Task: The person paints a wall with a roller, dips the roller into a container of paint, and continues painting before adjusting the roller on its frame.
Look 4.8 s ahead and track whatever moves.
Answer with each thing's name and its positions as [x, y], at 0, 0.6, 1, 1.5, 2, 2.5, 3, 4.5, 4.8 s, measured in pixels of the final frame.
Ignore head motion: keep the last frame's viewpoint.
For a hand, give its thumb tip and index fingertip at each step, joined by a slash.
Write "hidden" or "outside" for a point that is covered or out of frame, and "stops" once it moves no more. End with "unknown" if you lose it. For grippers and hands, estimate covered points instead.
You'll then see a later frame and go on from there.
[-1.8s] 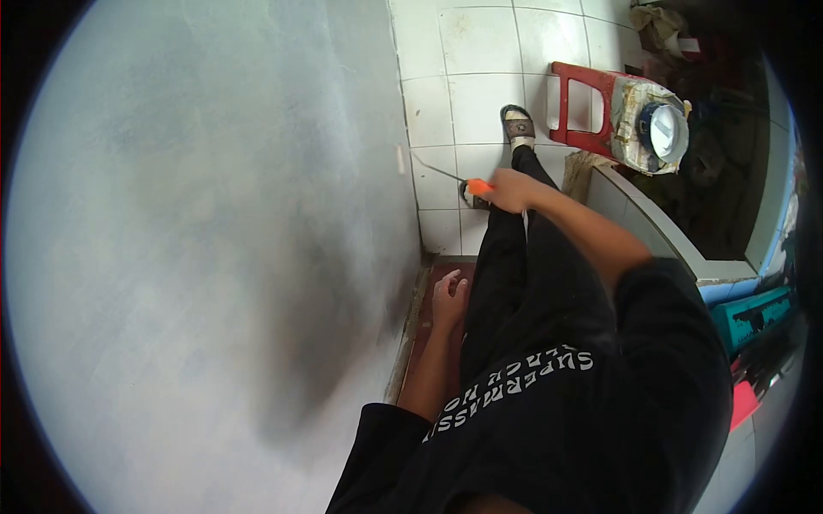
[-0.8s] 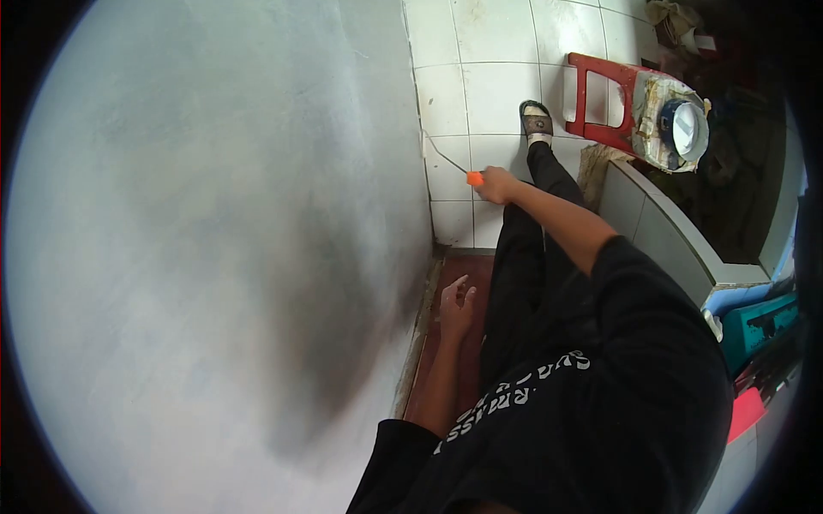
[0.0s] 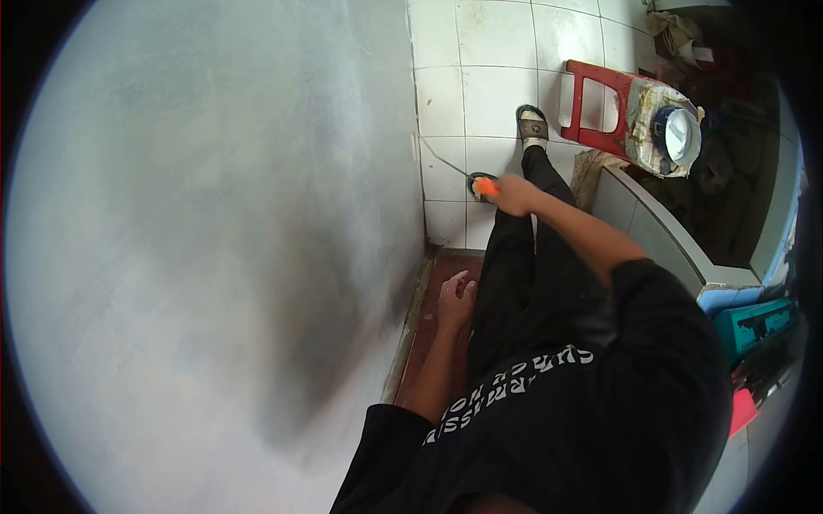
paint roller with orange handle: [455, 168] [494, 201] [445, 162] [494, 194] [461, 171] [463, 165] [517, 200] [441, 126] [522, 168]
right hand: [492, 197]/[500, 195] [576, 241]/[580, 232] [469, 192]/[478, 197] [576, 230]/[574, 228] [501, 199]/[511, 204] [503, 197]/[515, 198] [617, 252]/[607, 241] [471, 151]/[490, 157] [634, 217]/[622, 218]

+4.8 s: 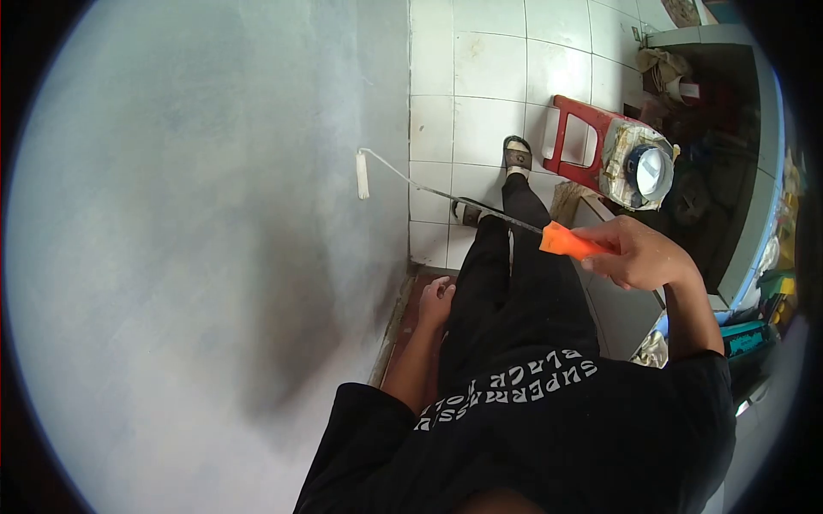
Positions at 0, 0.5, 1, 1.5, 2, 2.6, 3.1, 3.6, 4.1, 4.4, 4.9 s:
paint roller with orange handle: [489, 211] [428, 148] [468, 173] [442, 141] [450, 135] [505, 141] [432, 115] [489, 128] [446, 98] [511, 97] [442, 92]
left hand: [453, 287]/[445, 278] [451, 285]/[444, 275] [456, 281]/[450, 272] [440, 271]/[434, 263] [472, 264]/[464, 256] [457, 264]/[450, 257] [460, 263]/[452, 257] [475, 249]/[467, 242] [465, 254]/[456, 245] [459, 254]/[451, 247] [485, 221]/[476, 215]
right hand: [577, 252]/[569, 253] [446, 173]/[458, 177] [548, 214]/[545, 215] [481, 165]/[496, 175] [490, 159]/[497, 165] [604, 175]/[599, 183] [443, 138]/[453, 145] [571, 170]/[564, 176] [472, 119]/[489, 128] [621, 140]/[595, 135] [448, 114]/[461, 121]

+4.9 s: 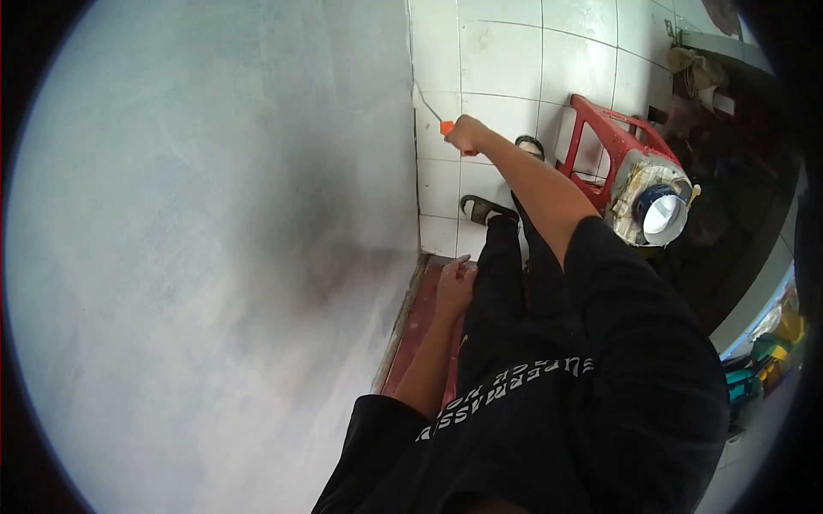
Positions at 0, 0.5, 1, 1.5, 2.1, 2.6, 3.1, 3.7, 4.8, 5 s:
paint roller with orange handle: [437, 117] [473, 148] [427, 86] [445, 78] [470, 71] [434, 44] [500, 13] [430, 25] [432, 28] [452, 22]
left hand: [473, 268]/[467, 257] [438, 246]/[430, 235] [431, 220]/[424, 208] [440, 203]/[433, 193] [451, 199]/[443, 189] [455, 199]/[446, 191] [457, 188]/[448, 178] [448, 199]/[440, 192] [439, 205]/[431, 195] [441, 201]/[433, 190]
right hand: [444, 142]/[458, 149] [568, 197]/[557, 191] [473, 115]/[486, 123] [516, 125]/[520, 132] [621, 155]/[590, 132] [453, 67]/[473, 75] [696, 86]/[642, 44] [449, 47]/[462, 51] [484, 47]/[495, 55] [579, 62]/[569, 54]

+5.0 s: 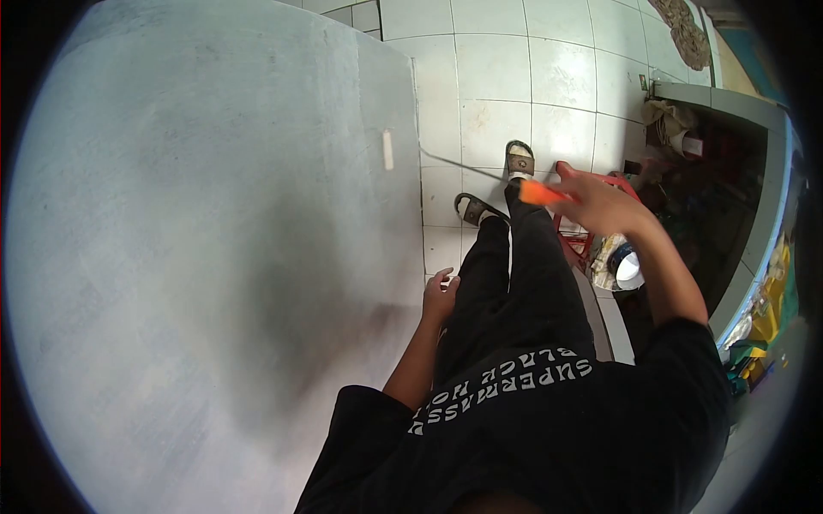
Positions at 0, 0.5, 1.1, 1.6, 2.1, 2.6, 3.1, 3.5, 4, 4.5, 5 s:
paint roller with orange handle: [478, 171] [451, 151] [457, 157] [495, 189] [450, 135] [481, 120] [471, 117] [473, 121] [480, 142] [447, 134] [503, 211]
left hand: [457, 278]/[450, 268] [460, 275]/[452, 265] [460, 279]/[454, 270] [452, 283]/[446, 276] [464, 270]/[457, 262] [481, 258]/[473, 251] [468, 258]/[460, 250] [477, 257]/[470, 250] [461, 263]/[453, 254] [469, 274]/[462, 266] [458, 278]/[451, 269]
right hand: [558, 207]/[553, 190] [490, 171]/[501, 169] [505, 180]/[510, 175] [587, 233]/[575, 204] [485, 155]/[495, 163] [547, 143]/[552, 149] [532, 139]/[530, 139] [533, 140]/[527, 131] [547, 170]/[547, 166] [482, 152]/[489, 158] [595, 252]/[580, 232]

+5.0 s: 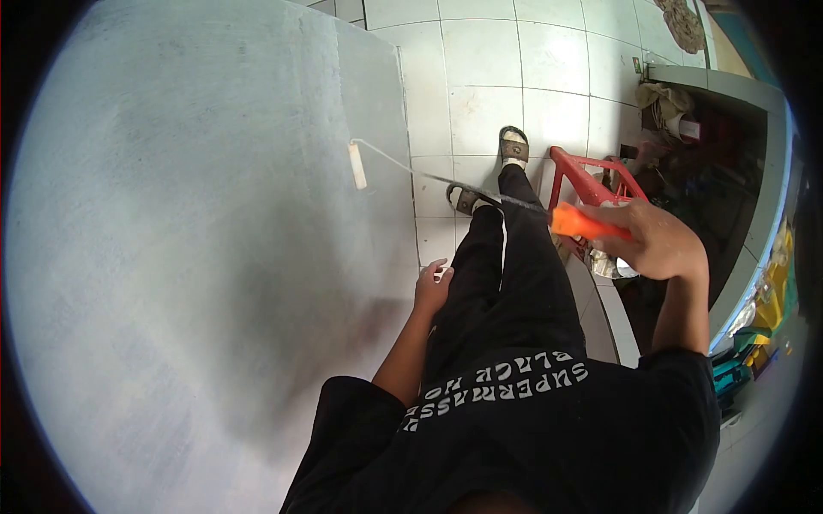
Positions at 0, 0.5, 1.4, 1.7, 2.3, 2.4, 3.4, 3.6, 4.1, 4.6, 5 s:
paint roller with orange handle: [495, 197] [431, 132] [433, 147] [454, 150] [439, 97] [429, 90] [418, 78] [431, 73] [437, 71] [464, 36] [431, 54]
left hand: [451, 270]/[444, 261] [445, 273]/[438, 263] [449, 275]/[442, 265] [439, 274]/[432, 265] [465, 219]/[457, 214] [471, 209]/[463, 205] [463, 227]/[455, 220] [451, 225]/[443, 217] [468, 190]/[458, 188] [468, 186]/[458, 183] [470, 193]/[460, 190]
right hand: [598, 239]/[581, 217] [451, 154]/[464, 159] [462, 175]/[468, 176] [503, 177]/[508, 175] [481, 134]/[487, 133] [453, 122]/[462, 123] [448, 99]/[456, 103] [498, 94]/[506, 100] [470, 96]/[478, 99] [572, 64]/[551, 50] [469, 76]/[481, 81]

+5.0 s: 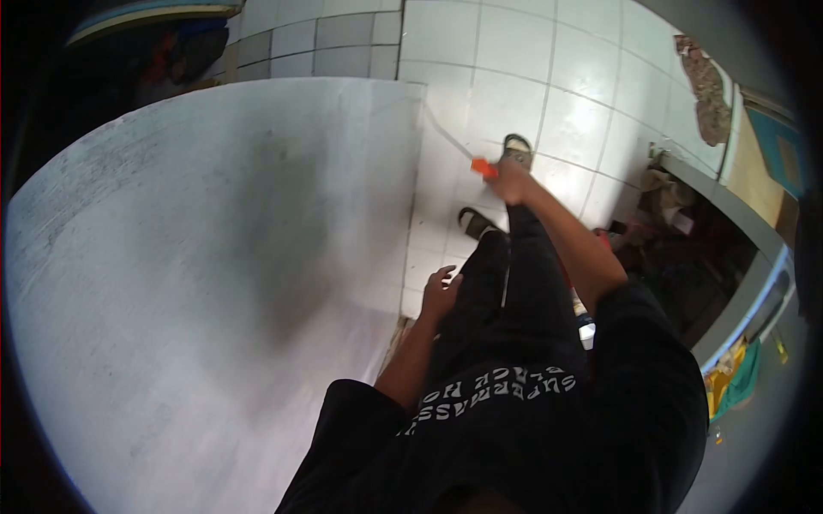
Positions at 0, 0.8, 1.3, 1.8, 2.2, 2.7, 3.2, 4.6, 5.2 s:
paint roller with orange handle: [457, 145] [484, 159] [480, 117] [469, 108] [513, 114] [461, 108] [553, 166] [593, 130] [524, 320]
left hand: [459, 276]/[452, 268] [465, 274]/[459, 265] [459, 276]/[452, 266] [464, 267]/[457, 258] [464, 251]/[455, 241] [461, 261]/[448, 249] [446, 308]/[436, 299] [552, 322]/[540, 314] [530, 287]/[518, 271]
right hand: [485, 179]/[494, 182] [552, 222]/[547, 208] [537, 153]/[535, 154] [510, 144]/[513, 141] [625, 190]/[597, 163] [497, 133]/[513, 140] [581, 189]/[587, 202] [693, 201]/[695, 206] [587, 333]/[595, 327]

